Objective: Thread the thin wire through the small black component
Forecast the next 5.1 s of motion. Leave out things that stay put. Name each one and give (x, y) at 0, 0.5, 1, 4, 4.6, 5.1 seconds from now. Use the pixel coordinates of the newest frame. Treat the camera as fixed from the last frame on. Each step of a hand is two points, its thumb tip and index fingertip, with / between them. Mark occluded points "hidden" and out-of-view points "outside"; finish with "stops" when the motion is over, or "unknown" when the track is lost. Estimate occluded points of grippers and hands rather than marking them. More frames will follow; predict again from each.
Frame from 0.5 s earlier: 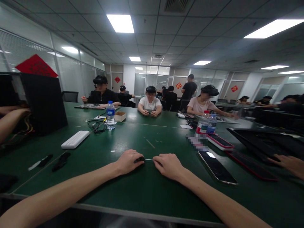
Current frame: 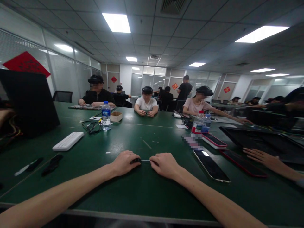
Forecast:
small black component: (137, 161) (137, 160) (137, 161) (130, 158) (133, 158) (134, 157)
left hand: (139, 164)/(140, 161) (140, 164)/(141, 161) (139, 164)/(141, 161) (126, 174)/(127, 163) (133, 161)/(135, 158) (135, 161)/(138, 156)

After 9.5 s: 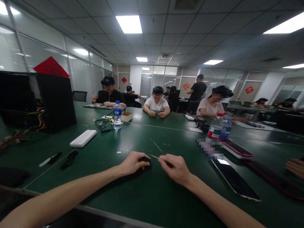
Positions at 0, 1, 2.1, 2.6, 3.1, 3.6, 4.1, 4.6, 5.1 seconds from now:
left hand: (150, 164)/(152, 162) (149, 164)/(150, 161) (151, 166)/(151, 165) (142, 164)/(148, 157) (142, 164)/(148, 160) (144, 163)/(147, 160) (147, 160)/(151, 157) (150, 163)/(154, 158) (148, 164)/(153, 160)
right hand: (161, 160)/(158, 162) (160, 166)/(161, 167) (163, 161)/(161, 163) (161, 165)/(160, 167) (160, 165)/(158, 167) (160, 165)/(158, 166) stops

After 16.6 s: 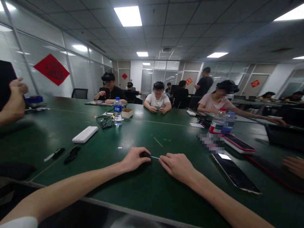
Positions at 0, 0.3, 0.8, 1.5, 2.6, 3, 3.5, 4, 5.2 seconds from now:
thin screwdriver with dark green handle: (158, 159) (158, 159) (158, 160) (158, 161) (158, 159) (157, 161) (158, 160) (158, 157) (162, 164)
left hand: (151, 159)/(151, 155) (151, 159)/(151, 155) (151, 160)/(151, 155) (151, 162)/(151, 157) (151, 160)/(152, 155) (151, 160)/(152, 155) (151, 160)/(152, 155) (151, 160)/(151, 156) (151, 159)/(149, 164)

